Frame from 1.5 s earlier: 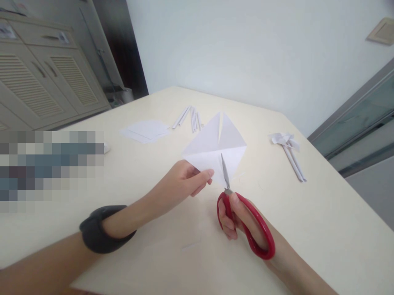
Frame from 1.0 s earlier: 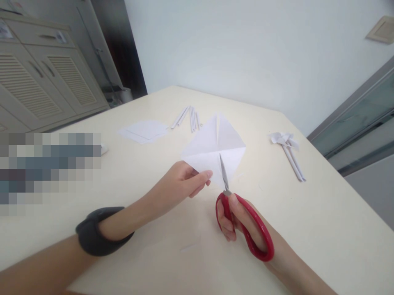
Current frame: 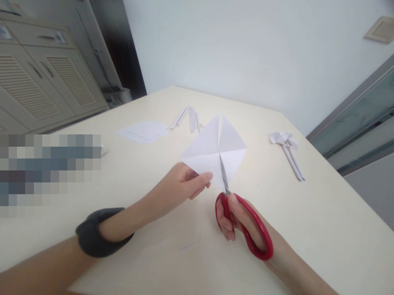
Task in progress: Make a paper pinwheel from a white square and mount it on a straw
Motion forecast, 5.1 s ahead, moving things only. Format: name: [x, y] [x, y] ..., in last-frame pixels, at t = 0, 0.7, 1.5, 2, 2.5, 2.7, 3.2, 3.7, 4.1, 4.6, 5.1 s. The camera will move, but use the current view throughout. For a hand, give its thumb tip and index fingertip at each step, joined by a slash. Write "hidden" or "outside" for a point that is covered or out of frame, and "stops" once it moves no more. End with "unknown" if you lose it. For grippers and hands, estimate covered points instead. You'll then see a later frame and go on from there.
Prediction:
red-handled scissors: [233, 206] [233, 206] [232, 206] [234, 205] [233, 206] [233, 205] [233, 205] [233, 206] [238, 200] [247, 190] [254, 189]
creased white paper square with slits: [217, 152] [217, 154] [217, 155] [218, 155] [217, 156] [216, 156] [217, 158] [218, 159] [224, 156] [237, 149] [244, 145]
left hand: [213, 173]/[190, 194] [213, 175]/[192, 195] [214, 177]/[194, 197] [214, 178]/[194, 198] [215, 177]/[195, 199] [215, 178]/[194, 200] [215, 179]/[195, 200] [215, 181]/[194, 201] [221, 189]/[212, 194] [145, 136]/[129, 119] [156, 130]/[150, 116]
right hand: [228, 195]/[231, 223] [229, 191]/[234, 224] [228, 193]/[233, 225] [229, 191]/[233, 221] [228, 192]/[231, 223] [227, 191]/[233, 222] [228, 194]/[233, 224] [228, 192]/[233, 224] [235, 187]/[236, 219] [248, 178]/[241, 207] [255, 178]/[244, 205]

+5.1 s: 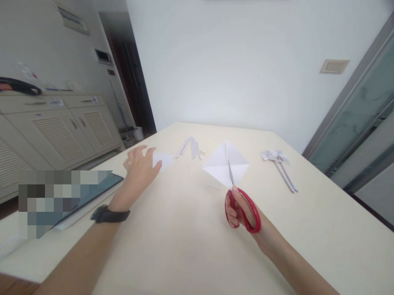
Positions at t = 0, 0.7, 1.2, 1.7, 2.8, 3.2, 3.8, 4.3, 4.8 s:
red-handled scissors: [237, 197] [239, 204] [240, 212] [243, 210] stops
creased white paper square with slits: [226, 165] [222, 175] [219, 183] stops
left hand: [165, 161]/[161, 151] [216, 175]/[216, 184] [212, 188]/[216, 186] [214, 191]/[215, 192] [212, 192]/[212, 194] [212, 196]/[214, 195] [214, 193]/[214, 195] stops
right hand: [236, 188]/[232, 211] [236, 194]/[239, 218] [234, 203]/[244, 231] [237, 206]/[245, 229] [240, 203]/[248, 235] [240, 204]/[248, 235] [243, 205]/[247, 237] [241, 205]/[243, 237] [243, 209]/[240, 236]

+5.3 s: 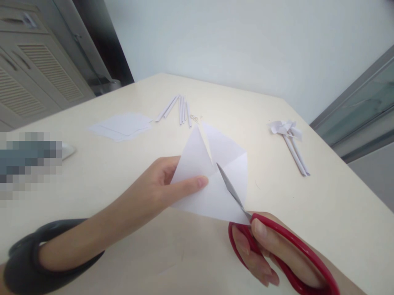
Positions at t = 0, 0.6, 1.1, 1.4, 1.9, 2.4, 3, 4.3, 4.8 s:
creased white paper square with slits: [213, 172] [214, 172] [213, 172] [215, 174] [217, 183] [216, 181] [215, 181] [217, 183] [217, 198]
left hand: [204, 188]/[205, 187] [205, 187]/[204, 187] [198, 184]/[206, 183] [199, 190]/[209, 186] [204, 194]/[211, 192] [203, 195]/[212, 191] [200, 195]/[211, 189] [208, 190]/[216, 193] unknown
right hand: [264, 232]/[288, 286] [267, 220]/[287, 277] [258, 220]/[255, 269] [256, 222]/[262, 268] [251, 218]/[245, 254] [253, 220]/[247, 259] [256, 221]/[254, 265] [250, 219]/[250, 263] [246, 229]/[263, 271]

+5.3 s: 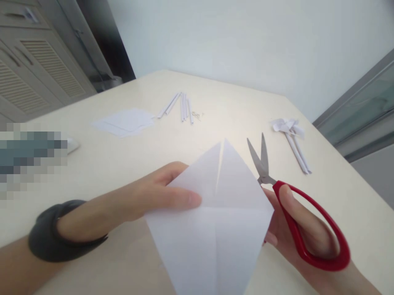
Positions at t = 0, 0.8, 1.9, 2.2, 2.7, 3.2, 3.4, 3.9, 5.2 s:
red-handled scissors: [279, 193] [293, 201] [277, 197] [284, 200] [275, 210] [276, 195] [253, 213] [238, 224] hidden
creased white paper square with slits: [215, 210] [237, 181] [231, 170] [234, 164] [231, 171] [208, 142] [195, 132] [206, 144] [213, 147]
left hand: [210, 197]/[209, 208] [226, 220]/[227, 218] [208, 179]/[209, 178] [227, 205]/[216, 207] [222, 206]/[223, 225] [200, 174]/[181, 209] [190, 164]/[172, 201] [205, 176]/[182, 208] [211, 180]/[186, 214]
right hand: [275, 184]/[276, 229] [253, 202]/[267, 227] [247, 204]/[260, 220] [247, 203]/[256, 217] [239, 213]/[244, 219] [252, 198]/[252, 224] [248, 210]/[238, 237] [236, 228]/[228, 258] unknown

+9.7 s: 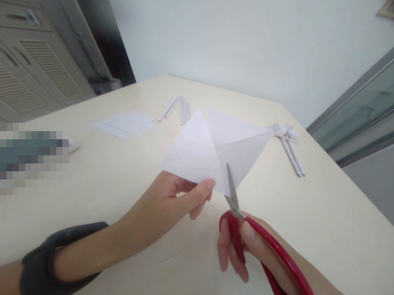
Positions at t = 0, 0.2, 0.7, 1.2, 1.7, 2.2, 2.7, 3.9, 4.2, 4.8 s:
creased white paper square with slits: [215, 147] [215, 146] [216, 148] [215, 151] [216, 151] [214, 151] [215, 154] [216, 157] [216, 157] [218, 161]
left hand: [214, 181]/[196, 217] [213, 181]/[195, 217] [213, 182]/[195, 216] [214, 184]/[192, 218] [215, 183]/[193, 218] [213, 185]/[190, 218] [216, 185]/[190, 220] [218, 188]/[189, 222] [217, 190]/[190, 223] [217, 192]/[189, 226]
right hand: [239, 221]/[230, 266] [238, 221]/[231, 268] [238, 222]/[232, 269] [237, 220]/[232, 264] [241, 216]/[242, 271] [244, 221]/[241, 274] [243, 218]/[233, 270] [243, 219]/[234, 269] [244, 222]/[237, 269] [238, 220]/[232, 270]

